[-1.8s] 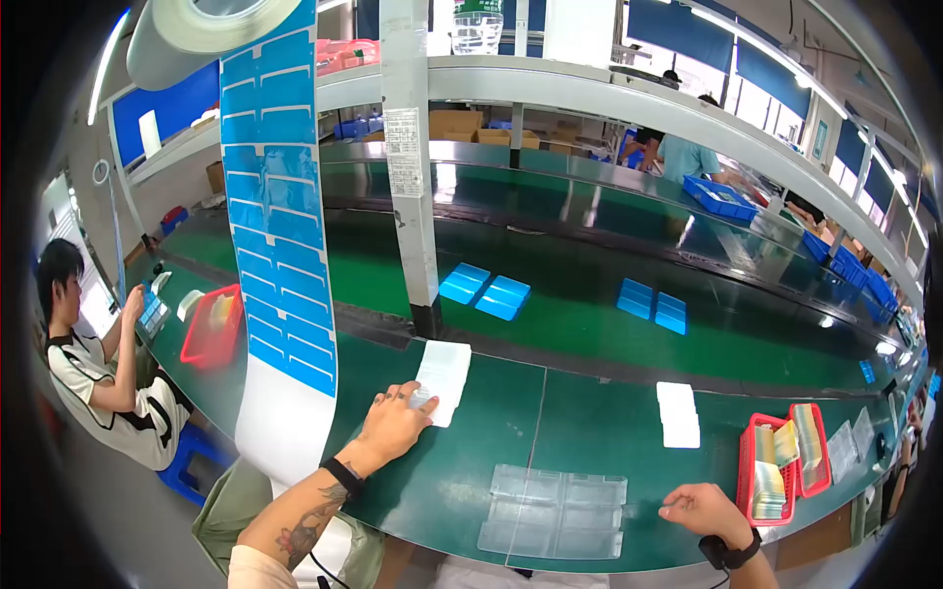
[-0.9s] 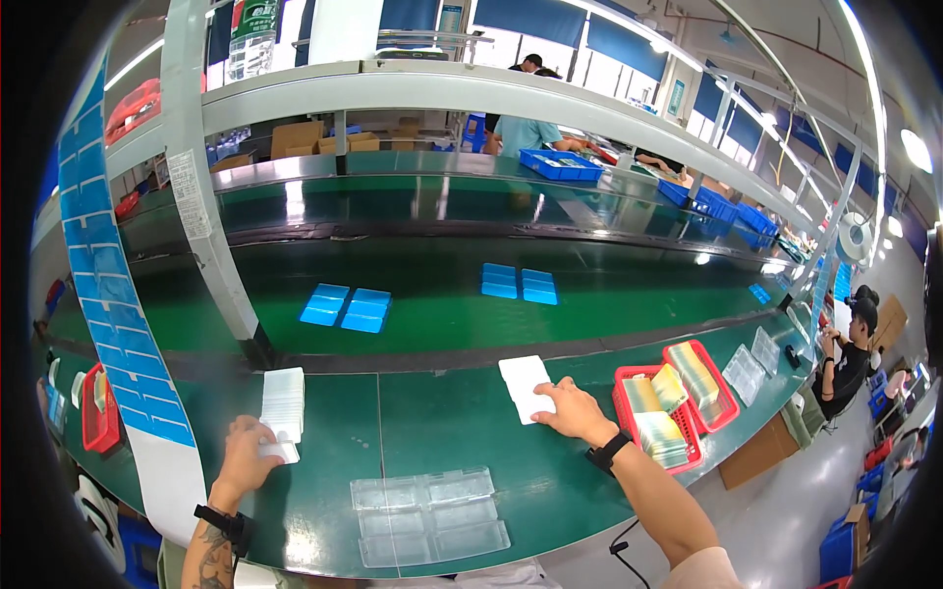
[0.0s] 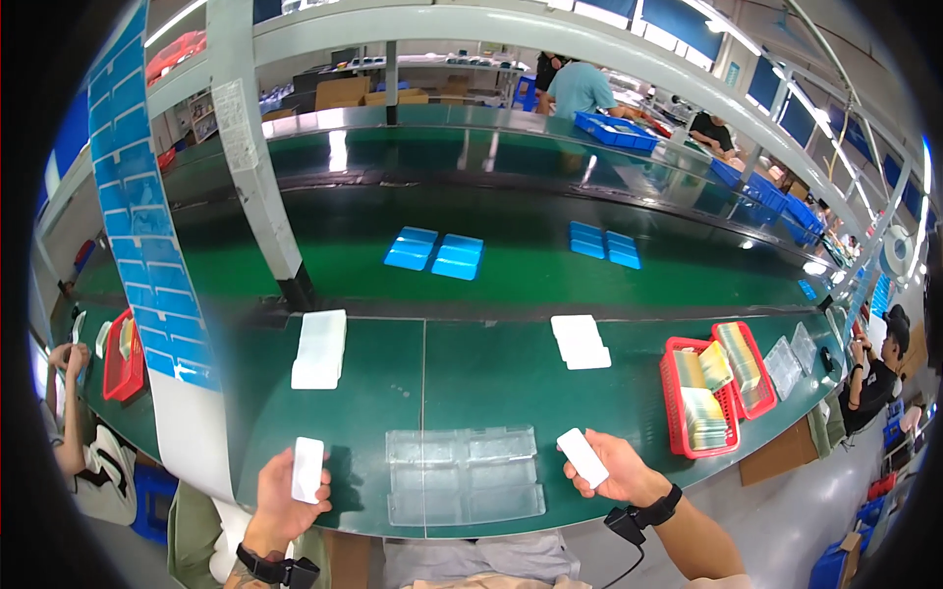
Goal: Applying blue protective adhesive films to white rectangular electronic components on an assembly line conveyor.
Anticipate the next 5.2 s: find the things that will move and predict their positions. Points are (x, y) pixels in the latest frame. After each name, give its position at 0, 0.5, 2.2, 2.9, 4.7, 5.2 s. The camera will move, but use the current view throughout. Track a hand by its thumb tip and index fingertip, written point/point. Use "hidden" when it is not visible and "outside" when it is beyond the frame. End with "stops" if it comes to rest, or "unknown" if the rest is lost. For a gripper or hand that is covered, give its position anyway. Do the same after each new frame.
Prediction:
small stack of white rectangular components: (308, 470) (396, 485) (427, 488) (428, 479) stops
small stack of white rectangular components: (582, 458) (519, 481) (488, 485) (490, 475) stops
left hand: (289, 449)/(316, 455) (394, 483)/(396, 474) (423, 473)/(437, 464) (427, 455)/(438, 436) (463, 561)/(448, 518) (340, 490)/(327, 465)
right hand: (586, 434)/(563, 450) (513, 490)/(514, 483) (484, 473)/(487, 464) (486, 447)/(482, 426) (483, 563)/(489, 521) outside

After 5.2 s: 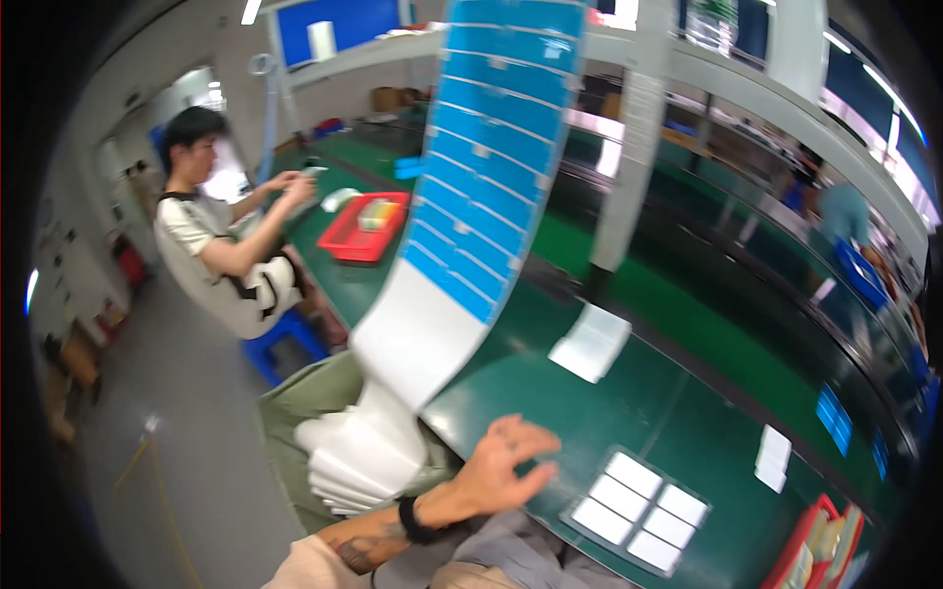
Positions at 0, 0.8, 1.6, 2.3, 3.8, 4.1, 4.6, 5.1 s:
backing strip roll of blue films: (479, 184) (471, 180) (436, 251) (424, 163) (507, 187) stops
blue protective film sheet: (460, 261) (460, 261) (460, 261) hidden (573, 545) (619, 520) stops
left hand: (548, 468)/(556, 443) (388, 329)/(390, 320) (426, 533)/(424, 514) (305, 412)/(291, 390) (536, 444)/(558, 450) (561, 449)/(562, 442) (591, 461)/(595, 454) (592, 462)/(592, 458)

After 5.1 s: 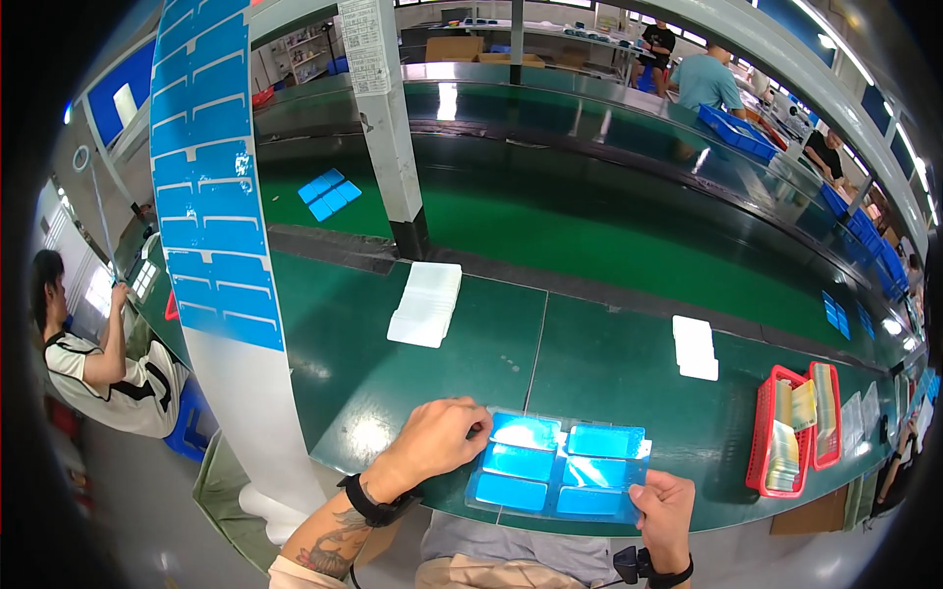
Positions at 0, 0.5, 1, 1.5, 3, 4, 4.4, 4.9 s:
left hand: (483, 433)/(483, 427) (476, 431)/(479, 426) (483, 432)/(486, 427) (476, 427)/(479, 419) (462, 491)/(463, 489) (473, 489)/(474, 480) (478, 479)/(493, 461) (489, 490)/(493, 469)
right hand: (632, 487)/(626, 475) (634, 487)/(629, 473) (639, 487)/(633, 472) (635, 481)/(628, 470) (641, 467)/(644, 457) (627, 514)/(628, 506) (626, 497)/(617, 472) (601, 481)/(609, 456)

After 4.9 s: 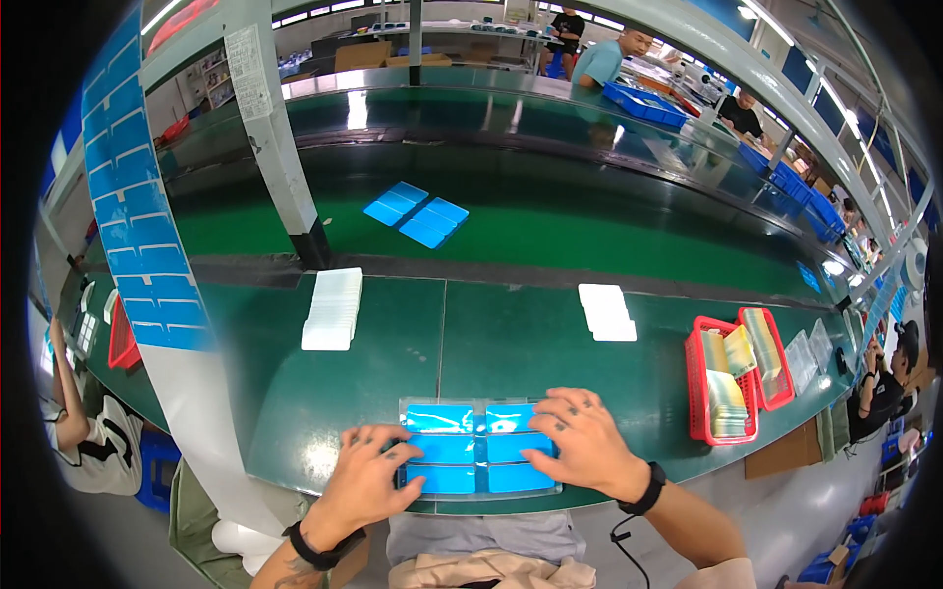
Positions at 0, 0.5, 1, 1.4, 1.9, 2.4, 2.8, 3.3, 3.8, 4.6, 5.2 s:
blue protective film sheet: (479, 449) (479, 451) (477, 452) (482, 448) (486, 451) (458, 449) (506, 391) (666, 206) stops
small stack of white rectangular components: hidden hidden hidden hidden hidden hidden (335, 339) (335, 339) (335, 339) (325, 346) (341, 443)
small stack of white rectangular components: hidden hidden hidden hidden hidden (610, 329) (610, 329) (610, 329) (610, 329) (607, 330) (627, 464)
left hand: (420, 482)/(418, 461) (426, 472)/(431, 450) (422, 487)/(412, 456) (433, 505)/(405, 448) (486, 466)/(467, 420) (427, 500)/(391, 447) (380, 473)/(363, 436) (323, 349)/(327, 322) (323, 352)/(327, 321) (318, 356)/(319, 333) (329, 435)/(341, 434)
right hand: (527, 457)/(530, 431) (540, 469)/(525, 443) (542, 447)/(552, 428) (547, 439)/(565, 448) (548, 439)/(564, 451) (526, 428)/(547, 451) (534, 309)/(547, 330) (591, 276)/(606, 284) (621, 365)/(631, 354) (610, 337)/(617, 319) (629, 450)/(617, 457)

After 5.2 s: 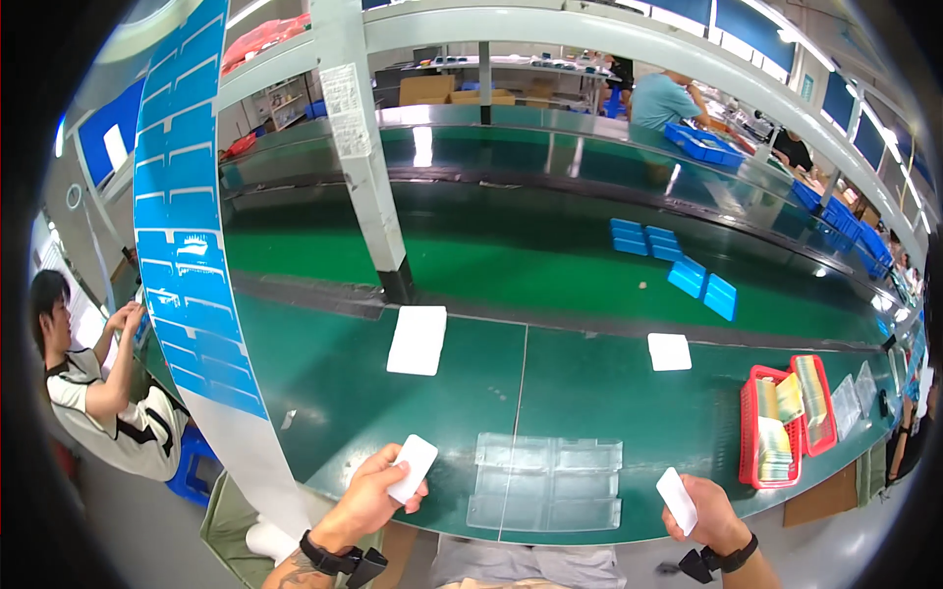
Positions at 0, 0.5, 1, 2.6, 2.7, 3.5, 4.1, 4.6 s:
small stack of white rectangular components: (411, 468) (485, 486) (514, 506) (513, 481) stops
small stack of white rectangular components: (676, 501) (599, 498) (581, 508) (573, 483) (574, 484) (582, 483) stops
left hand: (402, 460)/(412, 460) (476, 489)/(479, 485) (499, 507)/(511, 500) (509, 479)/(516, 451) (509, 482)/(514, 453) (519, 532)/(516, 488) (514, 556)/(518, 518) (533, 541)/(528, 493)
right hand: (679, 488)/(667, 494) (594, 503)/(600, 498) (593, 496)/(591, 492) (571, 493)/(579, 455) (571, 494)/(580, 457) (558, 539)/(577, 498) (551, 566)/(568, 529) (552, 542)/(574, 499)

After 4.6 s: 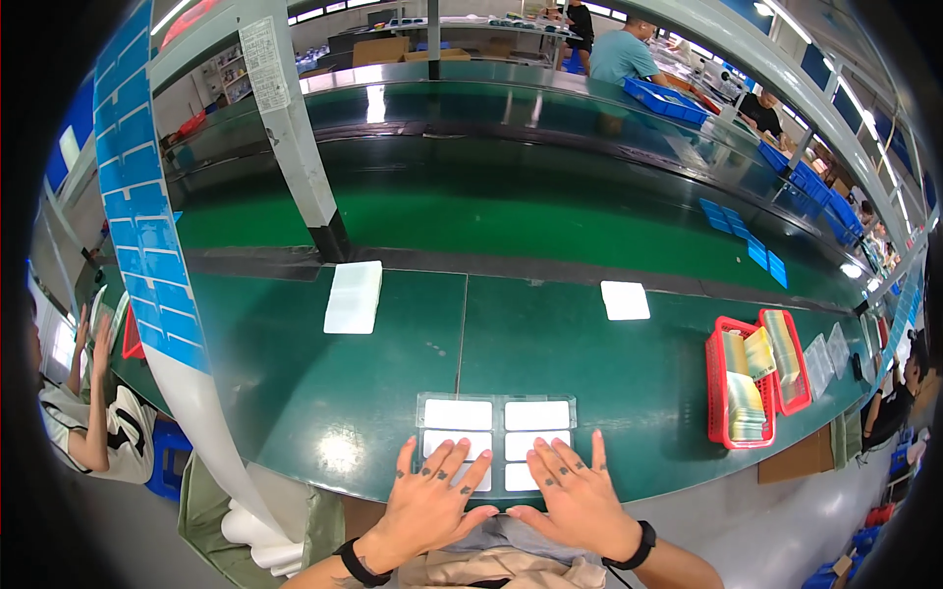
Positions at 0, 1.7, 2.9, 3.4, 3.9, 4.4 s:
backing strip roll of blue films: (140, 236) (132, 234) (169, 221) (140, 219) stops
blue protective film sheet: (168, 330) (168, 330) (435, 481) outside (420, 554) (386, 515)
left hand: (493, 510)/(483, 458) (210, 456)/(215, 459) (235, 528)/(219, 507) (410, 545)/(452, 533) (368, 519)/(421, 508) (350, 471)/(398, 470)
right hand: (512, 511)/(533, 462) (396, 570)/(403, 559) (621, 474)/(610, 464) outside (533, 556)/(536, 531) (506, 516)/(518, 520)

